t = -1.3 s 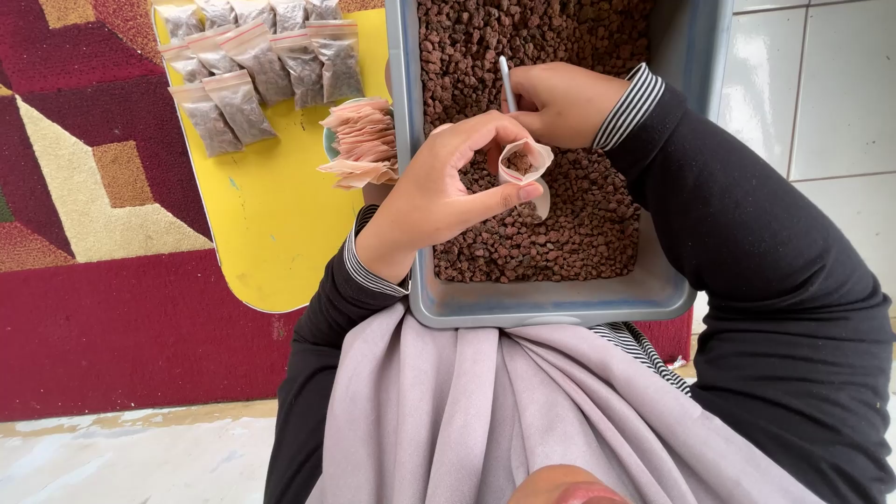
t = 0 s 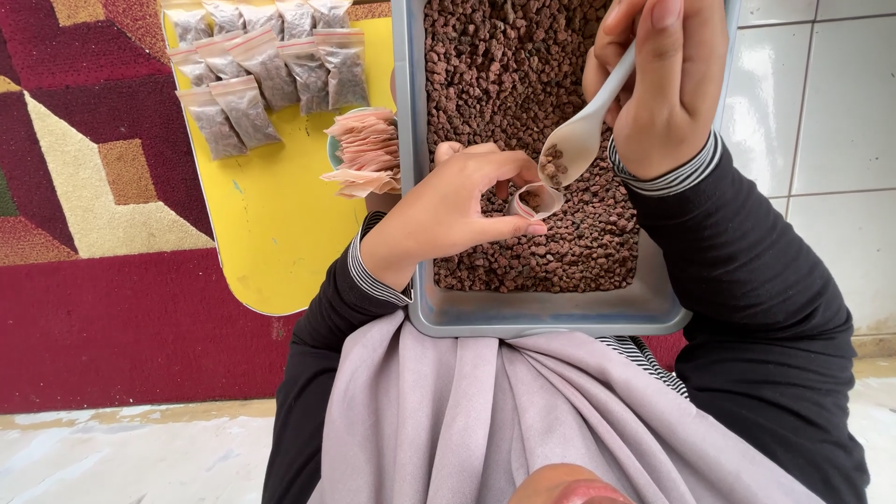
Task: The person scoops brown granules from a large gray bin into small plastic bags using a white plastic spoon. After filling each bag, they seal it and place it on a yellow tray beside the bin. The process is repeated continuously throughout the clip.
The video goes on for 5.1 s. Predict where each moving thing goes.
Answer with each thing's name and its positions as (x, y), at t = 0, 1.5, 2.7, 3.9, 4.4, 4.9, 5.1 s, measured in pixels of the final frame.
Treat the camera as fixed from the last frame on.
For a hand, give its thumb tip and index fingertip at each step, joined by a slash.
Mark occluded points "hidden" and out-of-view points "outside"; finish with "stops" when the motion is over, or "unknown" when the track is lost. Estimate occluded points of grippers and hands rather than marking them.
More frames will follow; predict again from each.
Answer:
white plastic spoon: (599, 106) (568, 92) (563, 116) (580, 106) (595, 99) (588, 93) (581, 100)
small clear zip bag: (536, 204) (530, 188) (524, 148) (515, 151) (516, 141) (507, 139) (507, 145)
left hand: (547, 231)/(537, 198) (529, 180)/(554, 158) (502, 145)/(508, 139) (499, 154)/(441, 151) (503, 148)/(492, 138) (478, 133)/(478, 143) (481, 136)/(478, 149)
right hand: outside/(614, 22) (561, 74)/(538, 94) (512, 187)/(529, 137) (534, 136)/(546, 139) (539, 124)/(543, 121) (526, 128)/(535, 126) (525, 131)/(536, 134)

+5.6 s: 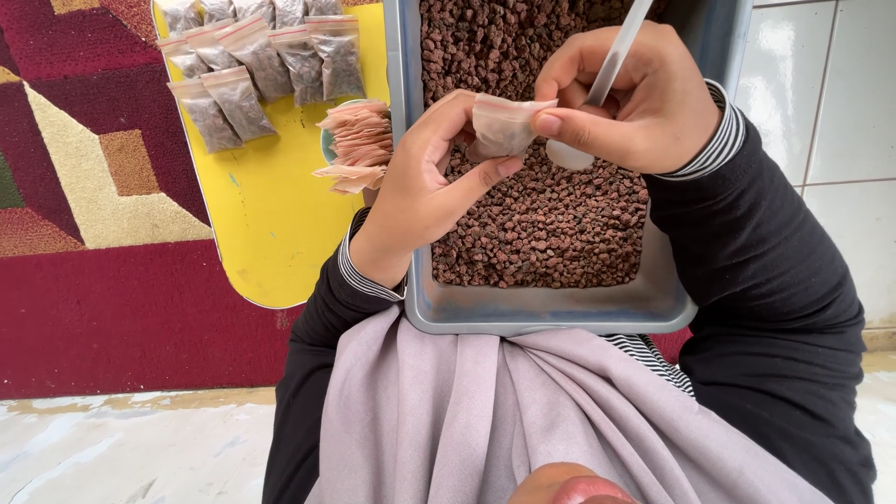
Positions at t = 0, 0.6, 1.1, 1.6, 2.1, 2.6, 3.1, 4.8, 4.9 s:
white plastic spoon: (599, 87) (562, 121) (576, 112) (590, 112) (583, 118) (574, 120) (601, 97) (313, 55) (314, 58)
small clear zip bag: (505, 129) (521, 143) (530, 137) (507, 143) (511, 156) (510, 155) (519, 126) (275, 80) (274, 80)
left hand: (521, 156)/(516, 123) (528, 173)/(531, 163) (507, 165)/(525, 144) (498, 150)/(505, 140) (506, 151)/(503, 157) (503, 156)/(507, 156) (497, 176)/(488, 99) (235, 119)/(233, 120) (237, 115)/(238, 119)
right hand: (530, 116)/(548, 113) (511, 169)/(553, 160) (521, 168)/(561, 151) (533, 143)/(563, 154) (530, 148)/(559, 156) (511, 172)/(553, 153) (537, 110)/(566, 123) (286, 45)/(308, 43) (288, 46)/(317, 45)

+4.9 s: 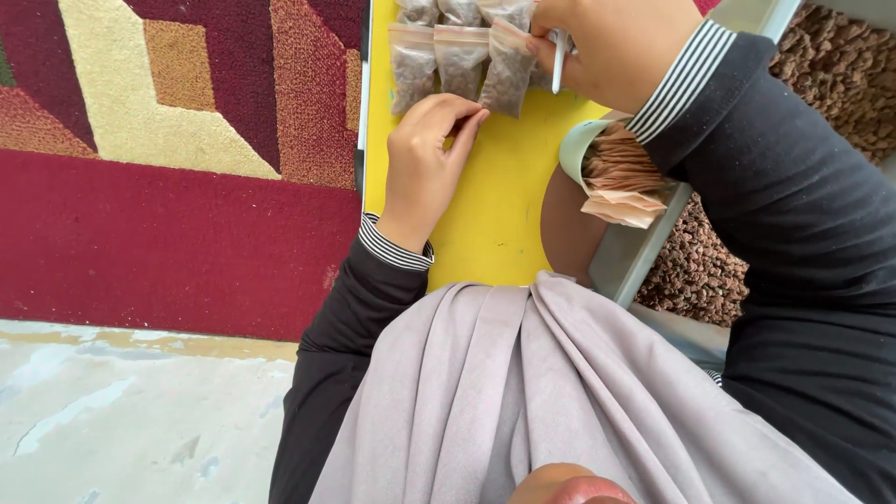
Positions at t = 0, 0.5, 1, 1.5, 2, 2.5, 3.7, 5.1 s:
white plastic spoon: (559, 56) (563, 55) (581, 70) (682, 151) (693, 170) (710, 172) outside outside
small clear zip bag: hidden hidden hidden hidden (623, 201) (628, 201) (792, 261) (890, 319)
left hand: (483, 112)/(480, 116) (494, 124)/(488, 106) (493, 124)/(496, 121) (588, 207)/(589, 167) (621, 191)/(629, 189) (611, 185)/(625, 188) (670, 228)/(655, 189) outside/(866, 330)
right hand: (535, 34)/(568, 43) (541, 32)/(554, 30) (525, 46)/(505, 39) (614, 215)/(631, 180) (646, 191)/(652, 191) (666, 199)/(672, 198) (838, 269)/(836, 265) outside

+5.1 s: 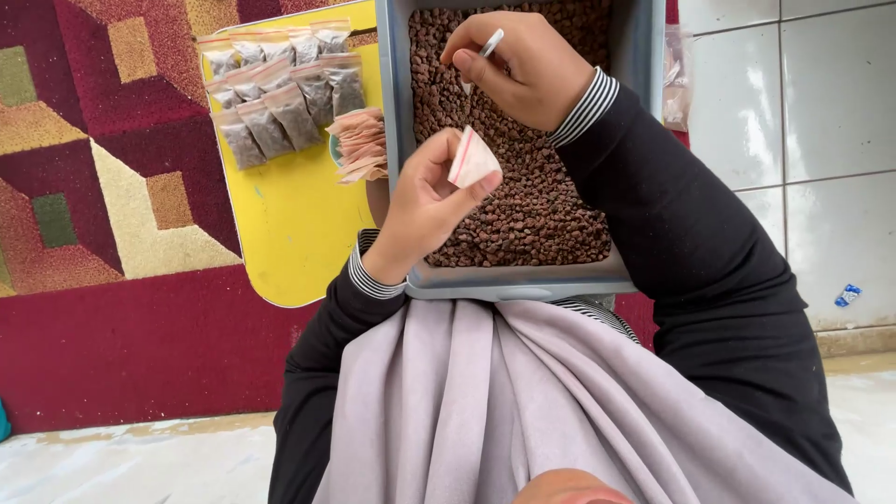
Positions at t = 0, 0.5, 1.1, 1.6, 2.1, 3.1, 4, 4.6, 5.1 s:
white plastic spoon: (483, 56) (493, 66) (511, 77) (490, 122) (494, 133) (506, 152) (493, 123) (522, 82) (519, 119)
small clear zip bag: (472, 160) (469, 169) (483, 165) (485, 178) (494, 180) (496, 227) (484, 209) (491, 209) (484, 213)
left hand: (497, 173)/(473, 177) (494, 184)/(475, 185) (484, 179)/(490, 153) (485, 185)/(498, 160) (496, 187)/(513, 181) (503, 231)/(504, 228) (489, 212)/(490, 203) (501, 221)/(506, 202) (493, 213)/(493, 214)
right hand: (457, 52)/(448, 59) (465, 58)/(468, 67) (495, 42)/(500, 65) (476, 127)/(498, 125) (487, 138)/(509, 142) (485, 144)/(502, 148) (469, 103)/(484, 114) (524, 15)/(518, 49) (530, 77)/(514, 97)

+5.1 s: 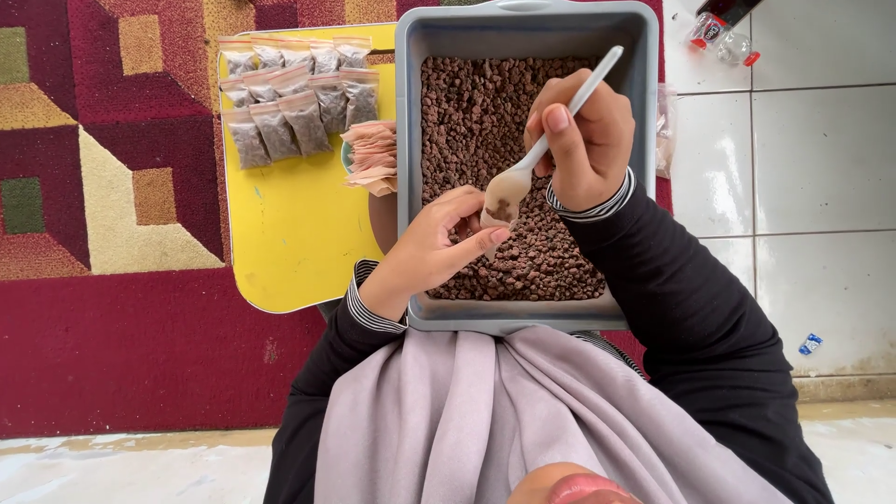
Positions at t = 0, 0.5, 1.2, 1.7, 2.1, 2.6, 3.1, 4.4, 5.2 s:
white plastic spoon: (543, 140) (484, 119) (468, 154) (527, 110) (538, 130) (525, 99) (486, 136) (533, 116) (562, 131)
small clear zip bag: (494, 230) (475, 186) (495, 209) (505, 242) (501, 225) (489, 194) (488, 196) (502, 236) (500, 214)
left hand: (505, 229)/(502, 232) (486, 208)/(483, 150) (515, 218)/(523, 188) (518, 271)/(523, 241) (519, 240)/(507, 217) (507, 211)/(485, 171) (502, 201)/(492, 179) (519, 249)/(508, 224) (514, 230)/(504, 203)
right hand: (560, 102)/(538, 120) (471, 120)/(477, 129) (465, 164)/(459, 165) (522, 52)/(515, 79) (544, 83)/(523, 109) (536, 50)/(522, 67) (472, 132)/(495, 144) (543, 50)/(523, 92) (593, 92)/(559, 109)

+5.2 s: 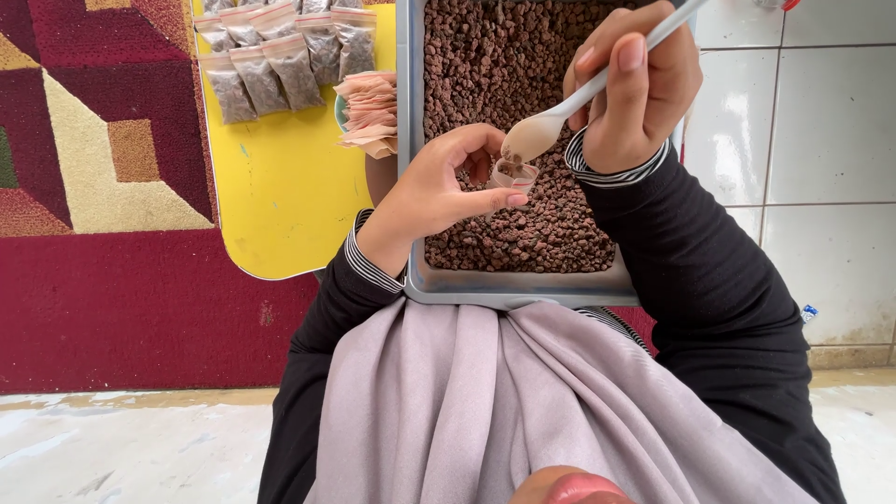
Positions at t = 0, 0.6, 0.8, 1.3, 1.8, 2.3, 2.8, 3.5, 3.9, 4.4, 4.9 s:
white plastic spoon: (594, 87) (522, 66) (496, 77) (479, 101) (506, 93) (561, 62) (574, 80) (557, 33) (490, 70) (483, 77) (487, 86)
small clear zip bag: (512, 181) (487, 151) (492, 157) (503, 170) (508, 190) (514, 189) (515, 181) (509, 170) (503, 156) stops
left hand: (527, 199)/(517, 168) (504, 164)/(489, 134) (503, 167)/(494, 139) (517, 174)/(509, 152) (525, 202)/(519, 180) (510, 200)/(521, 180) (519, 200)/(513, 166) (514, 185)/(518, 161) (510, 171)/(509, 140) (514, 169)/(512, 140) (518, 168)/(520, 143)
right hand: (637, 39)/(590, 60) (524, 13)/(520, 40) (478, 76)/(500, 96) (468, 111)/(497, 127) (484, 49)/(496, 79) outside/(562, 31) (609, 8)/(576, 56) outside/(564, 26) (474, 62)/(494, 84) (467, 80)/(487, 100) (466, 75)/(490, 96)

